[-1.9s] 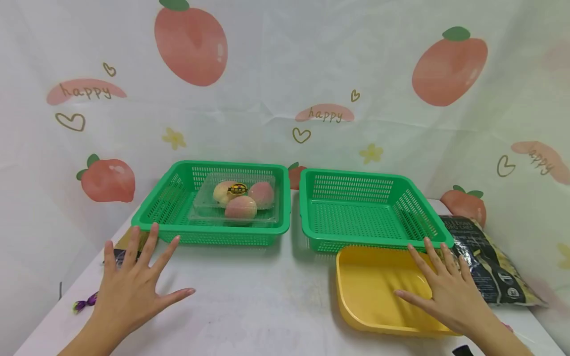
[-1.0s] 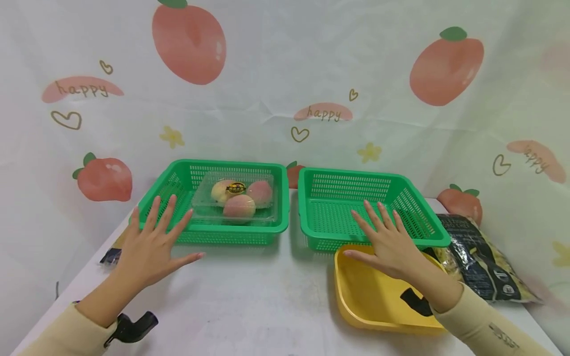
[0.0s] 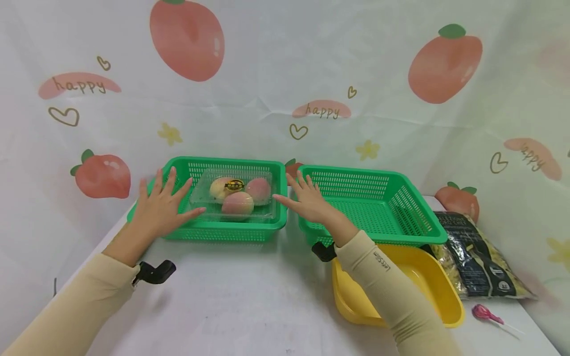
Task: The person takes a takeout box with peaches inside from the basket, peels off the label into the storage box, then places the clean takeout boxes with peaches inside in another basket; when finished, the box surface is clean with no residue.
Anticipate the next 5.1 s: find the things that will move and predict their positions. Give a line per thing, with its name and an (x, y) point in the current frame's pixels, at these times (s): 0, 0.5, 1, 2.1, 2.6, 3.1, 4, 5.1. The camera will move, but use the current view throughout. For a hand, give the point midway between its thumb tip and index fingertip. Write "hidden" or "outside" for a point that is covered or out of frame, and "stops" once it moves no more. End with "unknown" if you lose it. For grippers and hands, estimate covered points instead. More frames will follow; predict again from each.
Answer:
clear plastic takeout box of peaches: (233, 195) (233, 195) (233, 195) (233, 194) (233, 195) (232, 195) (222, 190) (220, 184)
black and gold label sticker: (234, 185) (234, 185) (234, 185) (234, 185) (234, 185) (234, 185) (222, 182) (219, 173)
left hand: (193, 195) (201, 182) (191, 176) (198, 182) (200, 184) (197, 182) (182, 175) (170, 170)
right hand: (278, 185) (261, 187) (275, 194) stops

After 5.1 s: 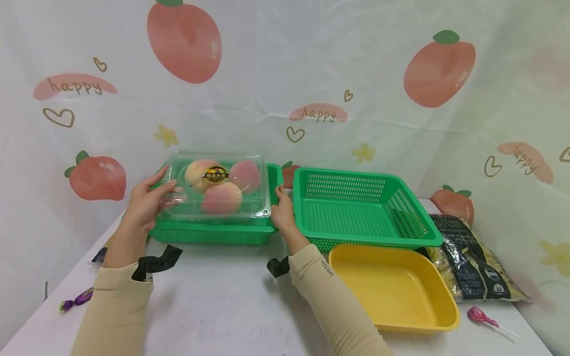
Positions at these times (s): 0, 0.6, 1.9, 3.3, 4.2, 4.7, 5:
clear plastic takeout box of peaches: (216, 186) (204, 192) (198, 289) (208, 306) (243, 298) (256, 297) (271, 298)
black and gold label sticker: (216, 175) (199, 178) (196, 277) (208, 292) (242, 284) (256, 282) (270, 283)
left hand: (165, 172) (141, 183) (130, 281) (148, 293) (187, 279) (203, 278) (221, 278)
right hand: (274, 196) (273, 196) (274, 196) (270, 191) (270, 195) (268, 211) (269, 224)

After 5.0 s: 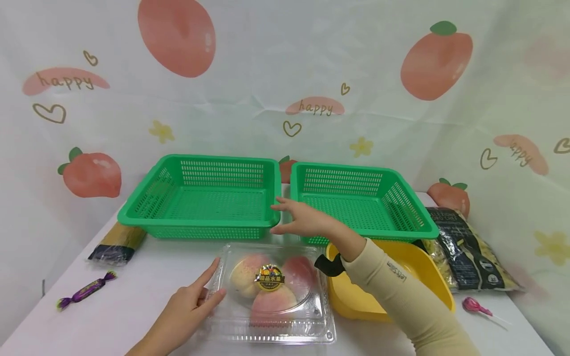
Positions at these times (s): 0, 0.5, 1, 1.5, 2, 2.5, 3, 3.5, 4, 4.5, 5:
black and gold label sticker: (269, 278) (271, 278) (271, 278) (271, 278) (271, 277) (271, 277) (271, 274) (283, 262) (307, 253) (332, 250) (357, 260)
left hand: (220, 274) (231, 255) (245, 252) stops
right hand: (267, 220) (263, 245) (263, 270) (265, 271) (266, 269) (273, 272) (272, 266) (288, 257) (313, 249) (336, 251) (358, 252)

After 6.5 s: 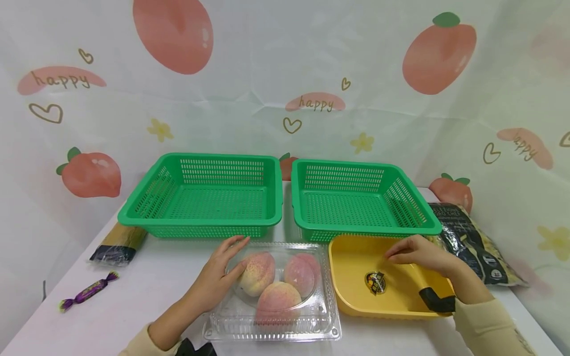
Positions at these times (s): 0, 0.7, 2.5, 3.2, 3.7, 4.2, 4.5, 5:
clear plastic takeout box of peaches: (273, 291) (273, 291) (273, 291) (273, 291) (274, 291) (273, 293) (264, 299) (264, 284)
right hand: (387, 261) (420, 230) (411, 193) stops

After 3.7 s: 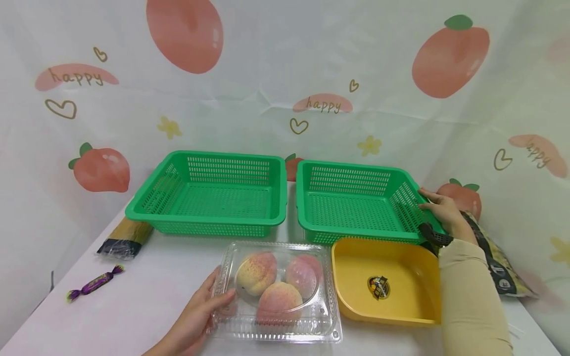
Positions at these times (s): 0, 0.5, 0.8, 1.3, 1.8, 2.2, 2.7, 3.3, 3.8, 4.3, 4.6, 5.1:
clear plastic takeout box of peaches: (275, 291) (274, 292) (265, 298) (265, 283) (275, 248) (287, 230) (313, 203) (337, 189) (355, 185) (360, 190) (358, 193) (356, 197)
left hand: (224, 278) (224, 276) (215, 280) (201, 269) (213, 233) (231, 217) (258, 194) (285, 176) (310, 172) (322, 172) stops

